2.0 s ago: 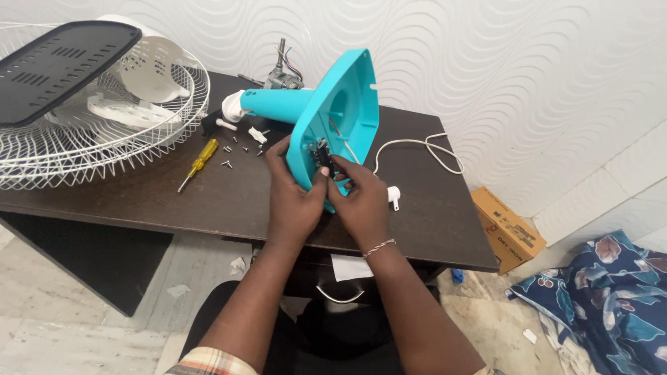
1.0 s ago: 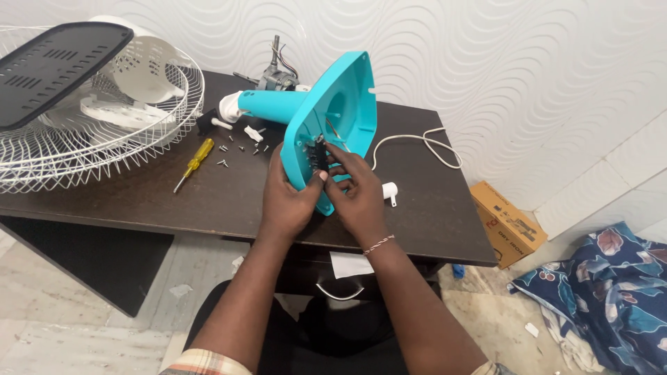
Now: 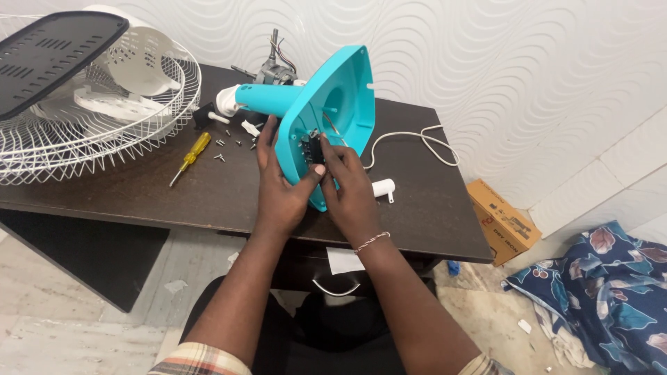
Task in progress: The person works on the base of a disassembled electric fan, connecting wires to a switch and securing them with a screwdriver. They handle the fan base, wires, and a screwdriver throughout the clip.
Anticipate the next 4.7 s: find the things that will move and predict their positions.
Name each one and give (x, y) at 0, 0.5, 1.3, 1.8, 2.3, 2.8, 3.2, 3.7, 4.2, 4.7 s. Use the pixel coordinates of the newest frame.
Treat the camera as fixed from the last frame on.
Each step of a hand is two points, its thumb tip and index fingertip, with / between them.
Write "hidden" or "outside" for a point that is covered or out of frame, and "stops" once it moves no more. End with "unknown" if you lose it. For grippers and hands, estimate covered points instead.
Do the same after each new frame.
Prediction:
right hand: (322, 172)/(322, 136) (326, 169)/(324, 138) (328, 170)/(330, 144) (319, 181)/(323, 154) (322, 179)/(323, 157) (320, 173)/(325, 146) stops

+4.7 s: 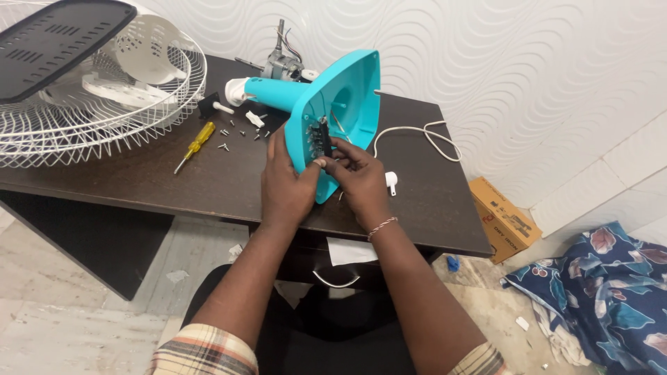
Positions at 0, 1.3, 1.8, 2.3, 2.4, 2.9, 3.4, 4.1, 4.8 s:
teal fan base: (330, 111) (328, 112) (325, 111) (326, 113) (326, 113) (325, 111) (323, 106) (322, 104) (316, 101)
black push-button switch: (321, 140) (322, 141) (317, 138) (316, 135) (316, 136) (313, 137) (312, 134) (310, 137) (305, 135)
left hand: (318, 162)/(292, 120) (311, 155)/(292, 121) (321, 150)/(297, 128) (320, 151)/(292, 127) (324, 152)/(292, 128) (321, 151)/(293, 127) (318, 145)/(294, 125) (318, 148)/(292, 129) (315, 152)/(287, 122)
right hand: (321, 163)/(329, 139) (320, 164)/(330, 145) (322, 162)/(326, 142) (323, 165)/(327, 139) (322, 165)/(327, 142) (323, 163)/(328, 136) (307, 130)/(323, 115) (320, 113)/(324, 119) (312, 125)/(312, 118)

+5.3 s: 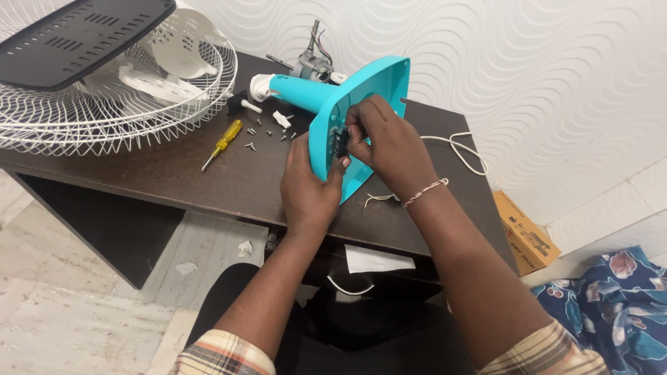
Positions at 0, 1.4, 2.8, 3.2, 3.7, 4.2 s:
right hand: (351, 131)/(355, 120) (349, 145)/(353, 125) (345, 181)/(351, 146) (349, 184)/(352, 143) (350, 181)/(355, 167) (349, 182)/(354, 159)

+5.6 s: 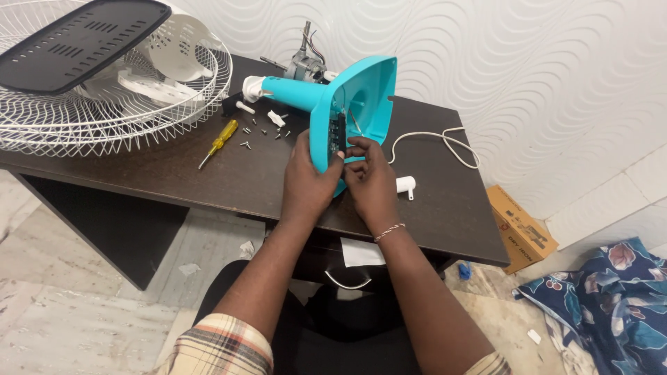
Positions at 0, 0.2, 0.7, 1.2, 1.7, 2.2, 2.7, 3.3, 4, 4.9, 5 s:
left hand: (340, 154)/(320, 128) (339, 159)/(314, 115) (337, 159)/(316, 121) (338, 153)/(315, 119) (338, 153)/(316, 119) (339, 150)/(316, 115) (338, 150)/(315, 117) (334, 147)/(309, 117) (328, 139)/(313, 114) stops
right hand: (344, 167)/(351, 138) (341, 167)/(354, 122) (335, 162)/(352, 115) (341, 163)/(347, 120) (334, 130)/(342, 103) (332, 123)/(338, 109) (333, 117)/(344, 107) (327, 119)/(337, 106) (328, 123)/(340, 110) (334, 127)/(347, 112) (335, 128)/(348, 112)

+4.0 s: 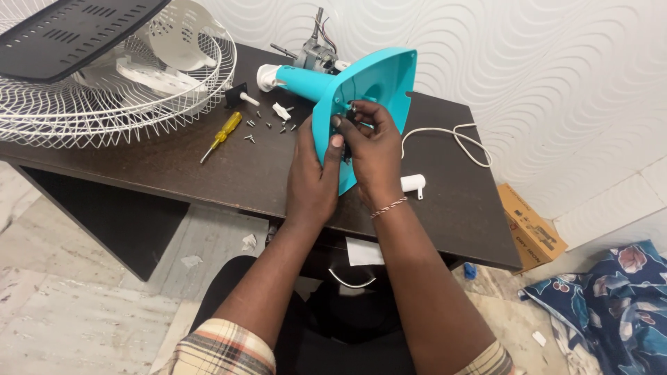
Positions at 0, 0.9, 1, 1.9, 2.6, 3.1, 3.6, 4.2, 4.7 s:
left hand: (338, 137)/(321, 109) (339, 137)/(323, 110) (340, 137)/(324, 110) (342, 137)/(324, 112) (338, 135)/(319, 113) (339, 133)/(322, 111) (344, 140)/(324, 113) (350, 145)/(326, 122) (348, 143)/(329, 131)
right hand: (337, 119)/(349, 105) (343, 123)/(356, 107) (344, 124)/(358, 107) (349, 116)/(358, 101) (345, 119)/(353, 102) (346, 115)/(355, 101) (341, 123)/(354, 98) (374, 147)/(372, 130) (339, 162)/(358, 142)

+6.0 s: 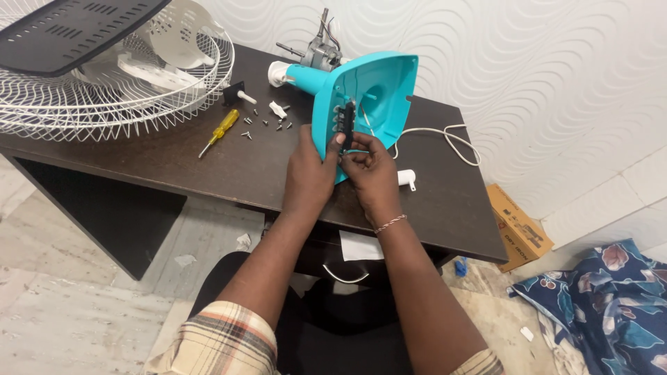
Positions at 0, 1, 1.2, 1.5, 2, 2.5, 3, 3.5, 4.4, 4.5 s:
black push-button switch: (346, 125) (343, 122) (346, 122) (344, 122) (344, 121) (349, 110) (351, 116) stops
left hand: (341, 134)/(323, 133) (345, 140)/(324, 138) (346, 140)/(326, 139) (345, 139)/(325, 142) (345, 141)/(326, 142) (344, 141)/(318, 121) (352, 130)/(310, 111) (355, 133)/(320, 120) stops
right hand: (340, 158)/(350, 136) (342, 156)/(352, 129) (344, 155)/(354, 120) (342, 149)/(356, 107) (345, 155)/(356, 108) (325, 143)/(318, 112) (257, 138)/(256, 128) (261, 136)/(264, 139) (257, 142)/(256, 135) (248, 138)/(247, 131)

